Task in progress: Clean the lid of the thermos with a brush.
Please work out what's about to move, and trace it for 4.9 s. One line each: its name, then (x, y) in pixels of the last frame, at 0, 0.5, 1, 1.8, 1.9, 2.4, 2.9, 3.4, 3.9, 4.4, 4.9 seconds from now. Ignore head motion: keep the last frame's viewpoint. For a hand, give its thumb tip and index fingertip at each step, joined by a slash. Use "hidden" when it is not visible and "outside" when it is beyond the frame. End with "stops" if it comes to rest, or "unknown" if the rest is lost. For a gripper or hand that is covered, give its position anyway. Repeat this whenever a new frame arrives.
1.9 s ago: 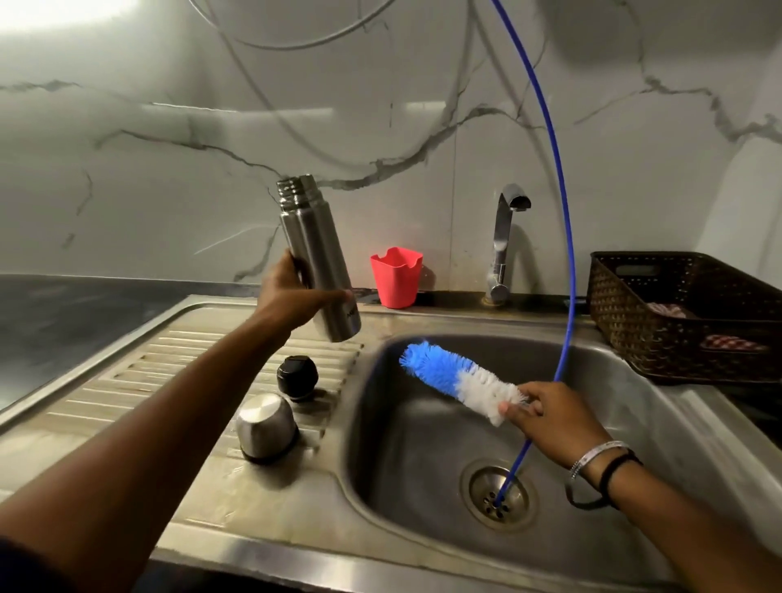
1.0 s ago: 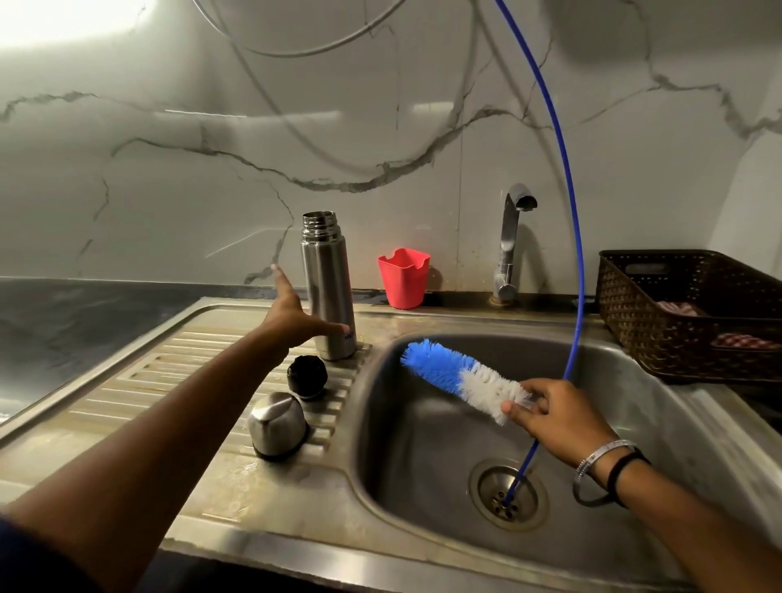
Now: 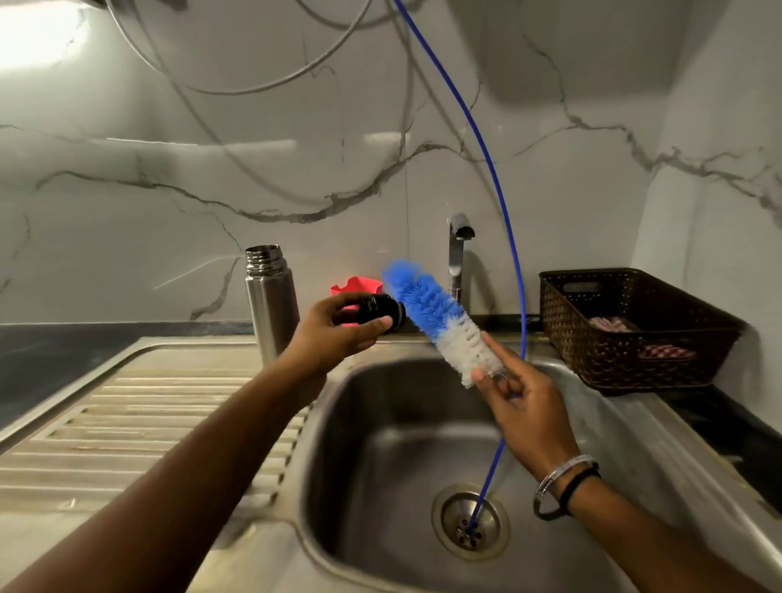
blue and white bottle brush: (450, 333) (430, 355) (435, 352) (460, 323) (452, 331) (430, 325) (439, 322) (466, 312) (453, 311) (443, 318) (444, 326)
black thermos stopper: (380, 313) (401, 363) (407, 367) (440, 372) (435, 375) (437, 379) (434, 372) (451, 370) (444, 369) (438, 369) (445, 378)
left hand: (386, 325)/(377, 299) (417, 370)/(408, 356) (405, 356)/(412, 369) (442, 372)/(435, 372) (442, 374)/(430, 377) (455, 390)/(433, 368) (446, 380)/(425, 375) (452, 377)/(445, 371) (435, 364)/(451, 360) (447, 373)/(440, 347) (431, 389)/(446, 348)
right hand: (479, 375)/(488, 333) (453, 392)/(460, 354) (465, 386)/(472, 344) (476, 388)/(473, 378) (473, 392)/(472, 382) (459, 386)/(460, 383) (467, 385)/(467, 380) (478, 379)/(480, 375) (467, 385)/(472, 381) (470, 389)/(473, 384) (466, 398)/(471, 386)

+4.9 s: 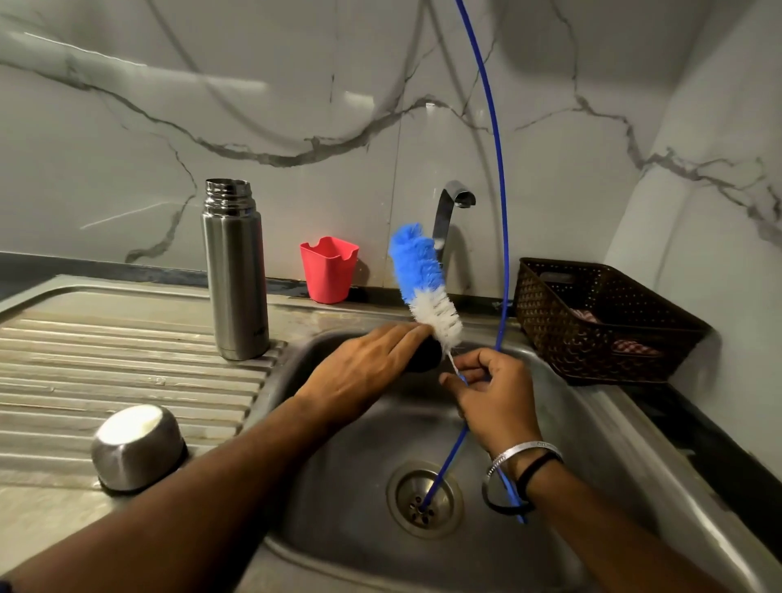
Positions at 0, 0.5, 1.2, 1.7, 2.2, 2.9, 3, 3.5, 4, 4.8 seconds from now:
blue and white bottle brush: (429, 298) (401, 301) (432, 285) (438, 290) (432, 287) (431, 287) (442, 291) (453, 301) (420, 291) (453, 305)
black thermos stopper: (423, 353) (407, 365) (417, 336) (429, 346) (422, 340) (429, 350) (428, 342) (408, 316) (401, 335) (387, 321)
left hand: (406, 363)/(429, 321) (400, 334)/(424, 358) (418, 355)/(413, 315) (425, 369)/(426, 318) (430, 364)/(426, 319) (426, 340)/(426, 327) (429, 349)/(428, 316) (399, 329)/(392, 285) (399, 336)/(398, 312) (388, 324)/(378, 304)
right hand: (442, 375)/(450, 364) (429, 376)/(432, 365) (447, 359)/(453, 356) (456, 359)/(460, 357) (449, 360)/(452, 356) (449, 357)/(452, 357) (452, 360)/(454, 360) (465, 354)/(461, 359) (443, 352)/(442, 356) (465, 338)/(465, 333)

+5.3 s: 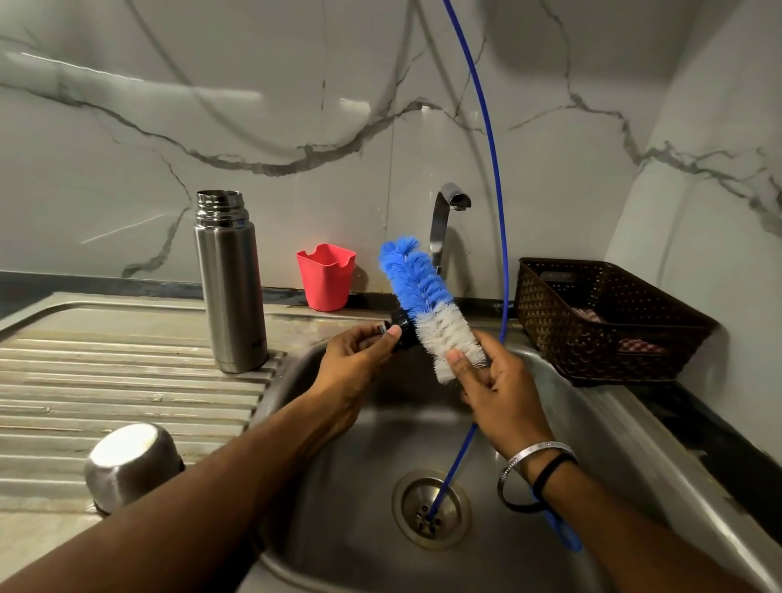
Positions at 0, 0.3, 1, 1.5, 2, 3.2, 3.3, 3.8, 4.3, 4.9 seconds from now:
blue and white bottle brush: (439, 318) (429, 325) (425, 329) (439, 322) (418, 324) (401, 331) (397, 328) (396, 322) (409, 319) (404, 336)
black thermos stopper: (402, 330) (394, 335) (391, 337) (410, 345) (382, 332) (360, 333) (366, 341) (384, 361) (382, 345) (371, 356)
left hand: (397, 330)/(398, 331) (398, 336)/(394, 320) (391, 340)/(391, 328) (402, 350)/(407, 325) (375, 334)/(391, 330) (350, 332)/(370, 325) (355, 347)/(376, 338) (374, 342)/(392, 345) (363, 337)/(381, 342) (369, 344)/(381, 352)
right hand: (450, 353)/(449, 334) (442, 358)/(443, 335) (440, 360)/(441, 341) (451, 350)/(450, 341) (434, 358)/(433, 340) (425, 366)/(428, 335) (420, 364)/(423, 330) (417, 355)/(423, 320) (427, 352)/(433, 321) (425, 370)/(429, 337)

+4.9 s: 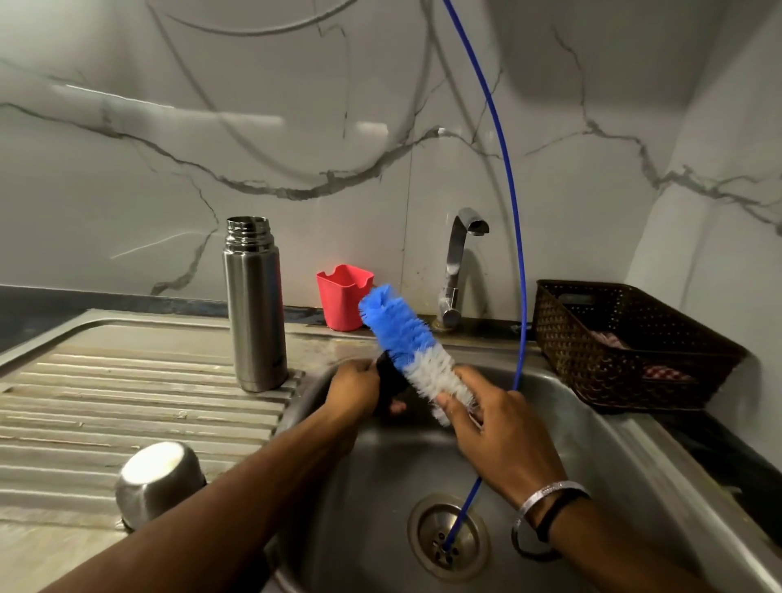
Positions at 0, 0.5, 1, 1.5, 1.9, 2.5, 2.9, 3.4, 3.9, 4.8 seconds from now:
blue and white bottle brush: (423, 359) (445, 366) (469, 363) (458, 322) (426, 383) (413, 406) (407, 389) (449, 328) (451, 339) (428, 371)
black thermos stopper: (389, 378) (408, 374) (440, 384) (378, 354) (270, 366) (242, 390) stops
steel thermos cup lid: (159, 482) (159, 482) (159, 482) (159, 482) (159, 482) (159, 482) (159, 482) (284, 314) (367, 278) (361, 335)
left hand: (386, 366)/(398, 374) (391, 356)/(410, 371) (438, 411)/(444, 360) (405, 367)/(379, 340) (279, 383)/(272, 349) (250, 408)/(235, 368) (251, 420)/(218, 386) (295, 301)/(298, 300) (354, 248)/(360, 256) (377, 325)/(372, 322)
right hand: (443, 394)/(448, 361) (459, 389)/(450, 399) (484, 384)/(471, 396) (487, 386)/(498, 344) (469, 422)/(462, 408) (463, 443)/(457, 415) (464, 426)/(458, 384) (497, 381)/(500, 337) (501, 387)/(497, 341) (496, 417)/(508, 410)

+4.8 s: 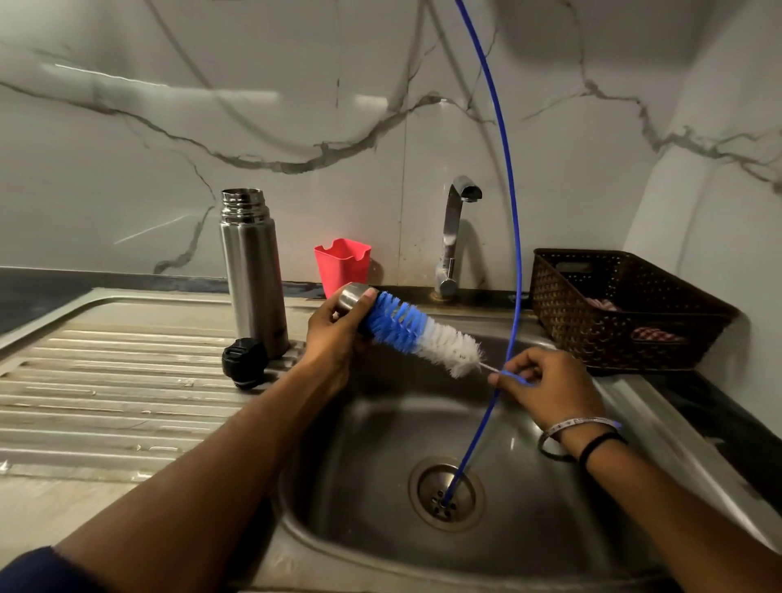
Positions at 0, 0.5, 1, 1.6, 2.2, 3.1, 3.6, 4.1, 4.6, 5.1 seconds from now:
left hand: (373, 293)/(368, 292) (361, 289)/(363, 298) (359, 286)/(358, 294) (355, 285)/(357, 293) (354, 285)/(357, 296) (356, 285)/(360, 296) (357, 282)/(361, 295) (372, 285)/(365, 286) stops
right hand: (489, 380)/(502, 372) (486, 369)/(498, 368) (488, 364)/(493, 361) (486, 364)/(490, 384) (482, 369)/(491, 388) (485, 368)/(493, 380) (487, 368)/(498, 380) (483, 368)/(485, 380) (468, 384)/(467, 412) (499, 342)/(499, 341)

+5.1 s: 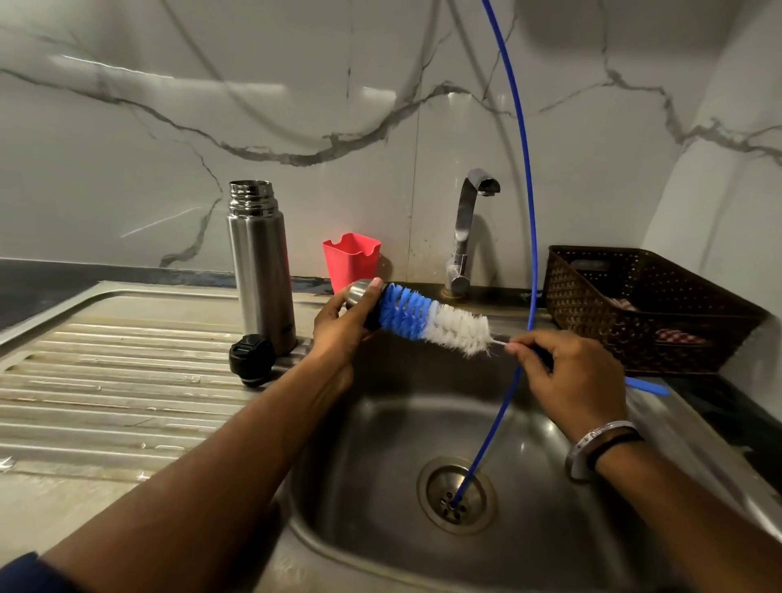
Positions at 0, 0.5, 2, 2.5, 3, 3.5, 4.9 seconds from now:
blue and white bottle brush: (431, 322) (438, 319) (452, 288) (453, 279) (454, 293) (442, 277) (462, 293)
steel thermos cup lid: (364, 301) (367, 278) (405, 286) (422, 294) (430, 299) (406, 289) (395, 305)
left hand: (381, 280)/(373, 287) (375, 265)/(375, 272) (422, 296)/(411, 269) (421, 292)/(423, 291) (428, 324)/(420, 274) (396, 268)/(409, 279) (420, 319)/(389, 272)
right hand: (515, 343)/(515, 342) (515, 352)/(505, 367) (500, 354)/(496, 330) (493, 353)/(491, 331) (485, 354)/(483, 337) (490, 349)/(487, 325) (498, 352)/(494, 336)

